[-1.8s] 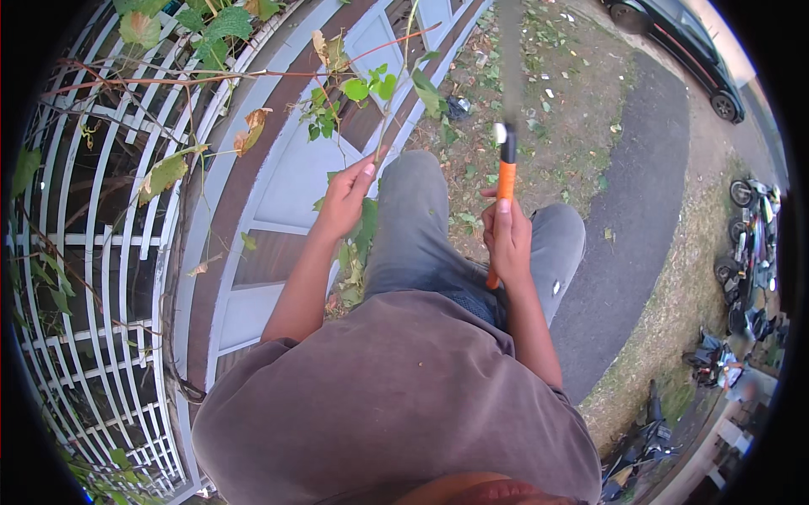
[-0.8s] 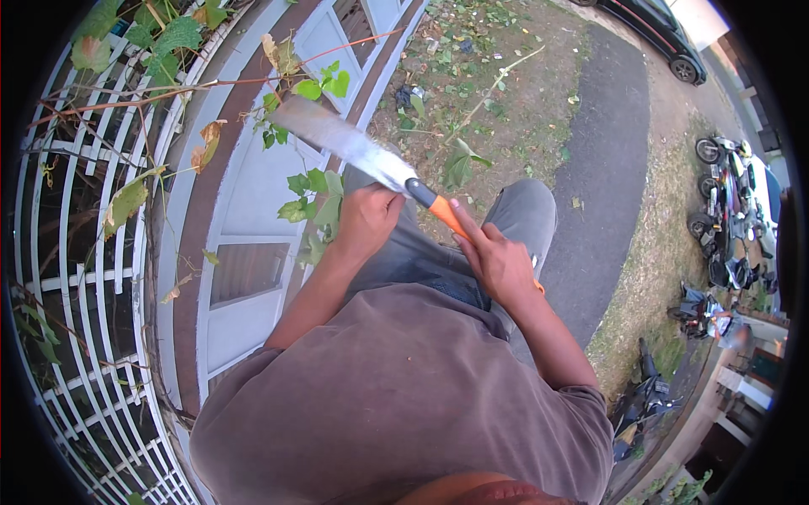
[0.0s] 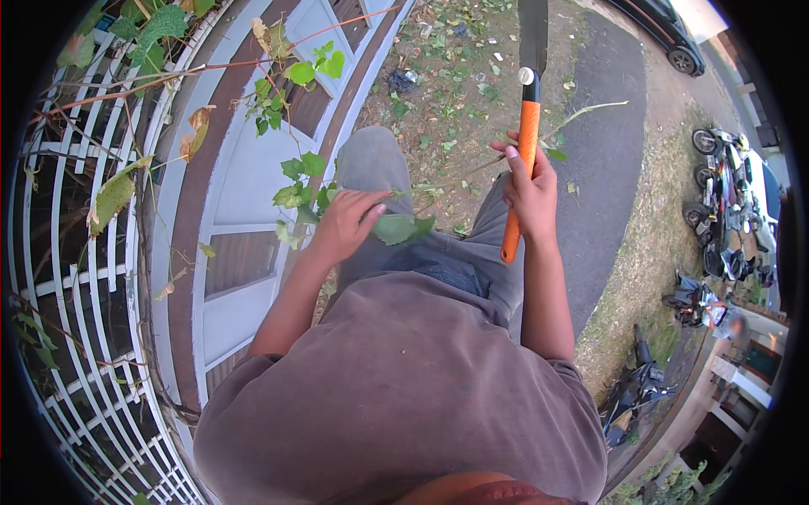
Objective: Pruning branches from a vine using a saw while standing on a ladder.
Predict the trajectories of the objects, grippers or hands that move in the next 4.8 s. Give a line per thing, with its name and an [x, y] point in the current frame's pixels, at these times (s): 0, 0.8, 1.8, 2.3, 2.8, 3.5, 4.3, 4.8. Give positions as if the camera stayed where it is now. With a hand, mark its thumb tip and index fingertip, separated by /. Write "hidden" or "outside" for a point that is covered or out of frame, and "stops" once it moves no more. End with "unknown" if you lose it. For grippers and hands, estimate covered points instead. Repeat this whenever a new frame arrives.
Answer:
orange-handled pruning saw: [531, 88] [449, 133] [458, 174] [438, 181] [428, 180] [444, 181] [555, 122] [478, 131]
long leafy green vine branch: [411, 193] [355, 170] [387, 179] [401, 182] [392, 183] [341, 165] [349, 157] [377, 47]
left hand: [385, 209]/[387, 191] [355, 180]/[345, 185] [379, 185]/[363, 202] [387, 184]/[372, 198] [375, 181]/[367, 196] [329, 172]/[330, 190] [335, 164]/[332, 195] [371, 54]/[355, 77]
right hand: [508, 150]/[507, 134] [483, 196]/[486, 154] [496, 231]/[494, 192] [498, 235]/[494, 195] [495, 228]/[490, 189] [499, 231]/[498, 190] [563, 187]/[570, 160] [510, 168]/[507, 169]

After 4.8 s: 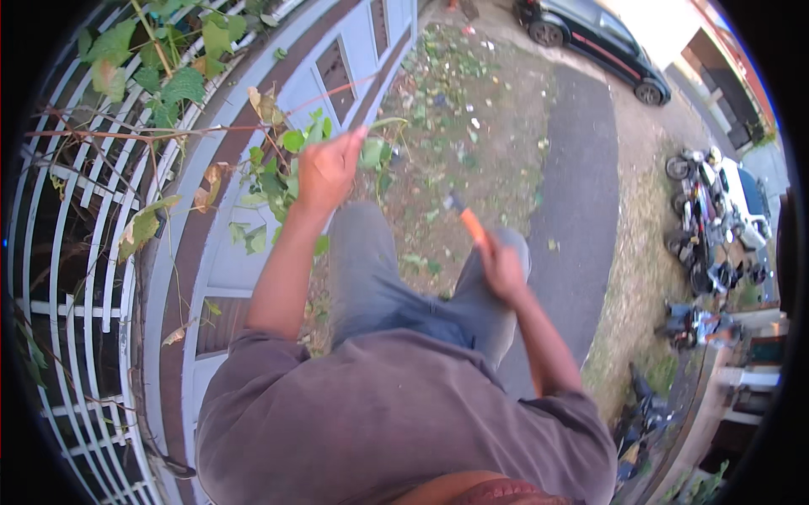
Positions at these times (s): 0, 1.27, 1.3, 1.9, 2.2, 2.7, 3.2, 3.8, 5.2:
orange-handled pruning saw: [456, 203] [406, 249] [404, 248] [461, 222] [556, 139] [501, 191] [553, 94] [502, 169] [431, 220]
long leafy green vine branch: [369, 130] [333, 277] [333, 276] [373, 236] [400, 180] [395, 139] [395, 145] [368, 179] [351, 203]
left hand: [364, 138]/[349, 157] [318, 290]/[322, 293] [324, 289]/[328, 291] [369, 240]/[367, 245] [393, 183]/[388, 184] [388, 151]/[384, 150] [390, 155]/[387, 155] [359, 191]/[356, 188] [350, 209]/[356, 215]
right hand: [485, 235]/[483, 236] [436, 286]/[437, 287] [435, 287]/[436, 286] [475, 268]/[471, 266] [556, 220]/[549, 205] [519, 228]/[524, 212] [540, 187]/[535, 170] [515, 218]/[514, 222] [468, 259]/[446, 272]

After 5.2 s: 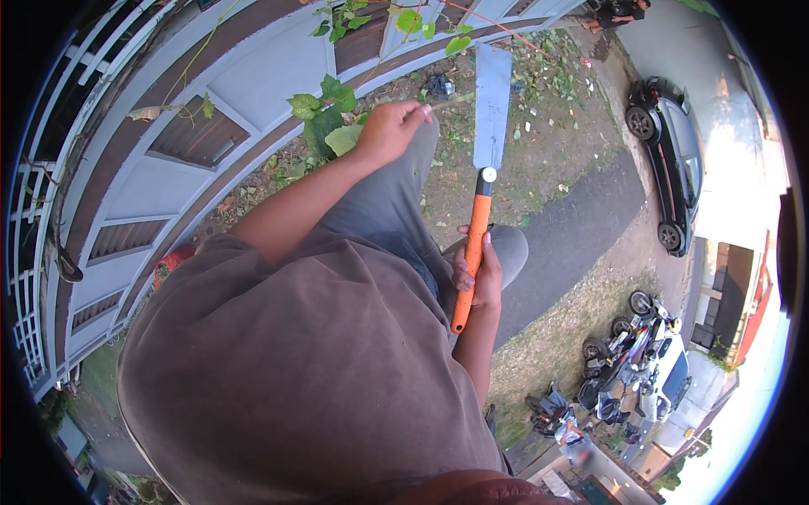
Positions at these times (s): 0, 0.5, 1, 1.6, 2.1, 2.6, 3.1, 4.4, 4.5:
orange-handled pruning saw: [485, 179] [485, 191] [491, 198] [524, 196] [519, 200] [501, 192] [496, 190] [511, 211] [506, 209]
long leafy green vine branch: [432, 107] [449, 140] [427, 90] [471, 127] [478, 154] [473, 111] [474, 118] [490, 139] [495, 141]
left hand: [428, 112]/[424, 120] [444, 145]/[437, 150] [424, 98]/[410, 106] [462, 130]/[442, 143] [468, 147]/[451, 150] [498, 124]/[480, 120] [496, 134]/[485, 119] [520, 139]/[499, 126] [518, 144]/[496, 129]
right hand: [489, 235]/[461, 230] [488, 248]/[459, 238] [492, 260]/[460, 245] [514, 256]/[485, 236] [512, 259]/[485, 239] [493, 253]/[467, 234] [491, 253]/[463, 233] [499, 270]/[478, 250] [496, 269]/[475, 250]

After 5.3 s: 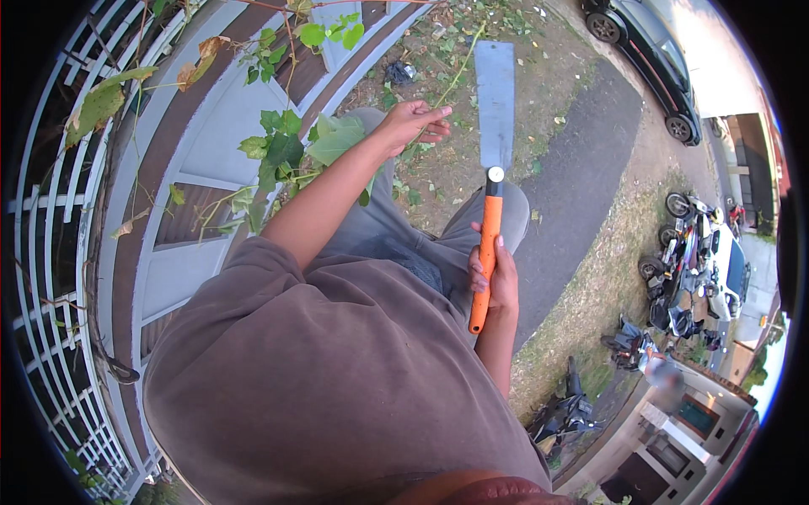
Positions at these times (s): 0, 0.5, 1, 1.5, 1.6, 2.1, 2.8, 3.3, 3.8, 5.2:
orange-handled pruning saw: [494, 181] [477, 178] [463, 177] [491, 175] [491, 177] [467, 167] [463, 163] stops
long leafy green vine branch: [429, 116] [422, 131] [420, 136] [419, 133] [423, 135] [432, 144] [429, 145] [428, 147] [427, 141] [433, 141]
left hand: [446, 113]/[440, 117] [431, 107]/[433, 113] [438, 117]/[427, 116] [433, 112]/[431, 114] [435, 109]/[435, 114] [451, 131]/[450, 134] [447, 132]/[440, 128] [445, 131]/[436, 128] [439, 120]/[442, 124] [452, 133]/[444, 129]
right hand: [504, 234]/[477, 224] [486, 225]/[462, 219] [479, 224]/[455, 221] [493, 224]/[468, 216] [496, 224]/[471, 215] [477, 214]/[454, 209] [474, 212]/[452, 206] [475, 212]/[452, 205] [479, 210]/[458, 200] [472, 210]/[454, 202]

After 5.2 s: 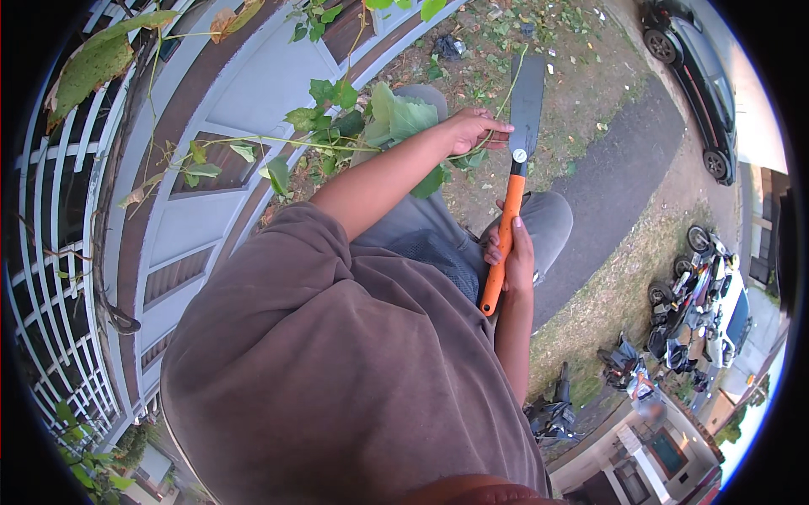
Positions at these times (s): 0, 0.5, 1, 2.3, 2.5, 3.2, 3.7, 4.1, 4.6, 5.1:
orange-handled pruning saw: [520, 162] [522, 162] [529, 163] [518, 160] [523, 161] [526, 161] [519, 162] [517, 161] [511, 159] [541, 162]
left hand: [509, 128]/[500, 121] [507, 127]/[497, 121] [513, 131]/[502, 127] [509, 128]/[496, 120] [508, 129]/[497, 123] [507, 133]/[492, 125] [509, 127]/[497, 122] [500, 115]/[494, 114] [505, 118]/[498, 114] [497, 102]/[493, 105]
right hand: [519, 217]/[500, 202] [525, 218]/[504, 203] [524, 217]/[505, 201] [517, 217]/[499, 201] [523, 217]/[504, 201] [525, 217]/[506, 200] [520, 217]/[501, 201] [521, 218]/[501, 201] [521, 219]/[500, 203] [523, 218]/[521, 199]

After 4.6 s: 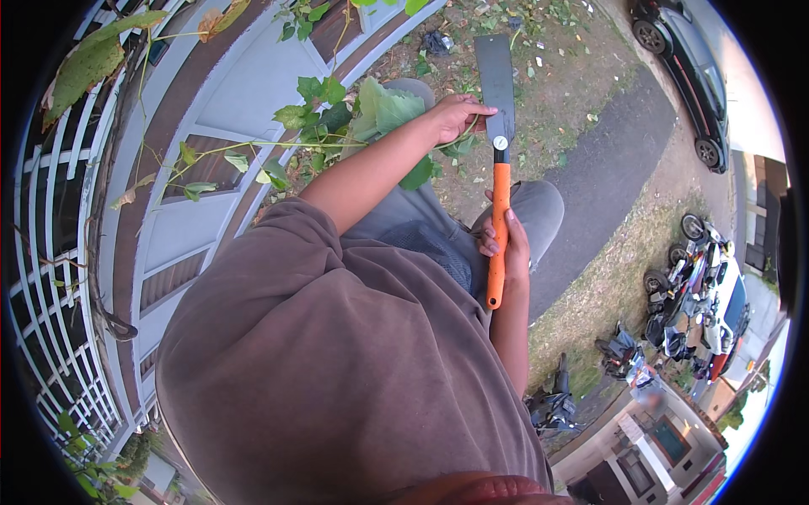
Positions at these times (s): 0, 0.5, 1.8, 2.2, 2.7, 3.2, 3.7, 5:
orange-handled pruning saw: [501, 149] [530, 151] [525, 152] [514, 150] [508, 147] [510, 146] [512, 147] [523, 147]
long leafy green vine branch: [471, 124] [466, 113] [472, 120] [475, 124] [473, 126] [473, 126] [473, 123] [480, 100]
left hand: [493, 109]/[486, 105] [485, 94]/[481, 97] [493, 118]/[474, 109] [498, 120]/[479, 110] [493, 117]/[482, 111] [496, 121]/[479, 111] [491, 111]/[486, 114] [477, 104]/[472, 102]
right hand: [512, 208]/[490, 193] [515, 207]/[511, 188] [501, 216]/[526, 192] [497, 214]/[520, 190] [495, 212]/[517, 190] [496, 210]/[521, 186] [496, 211]/[521, 187] [522, 227]/[541, 194]

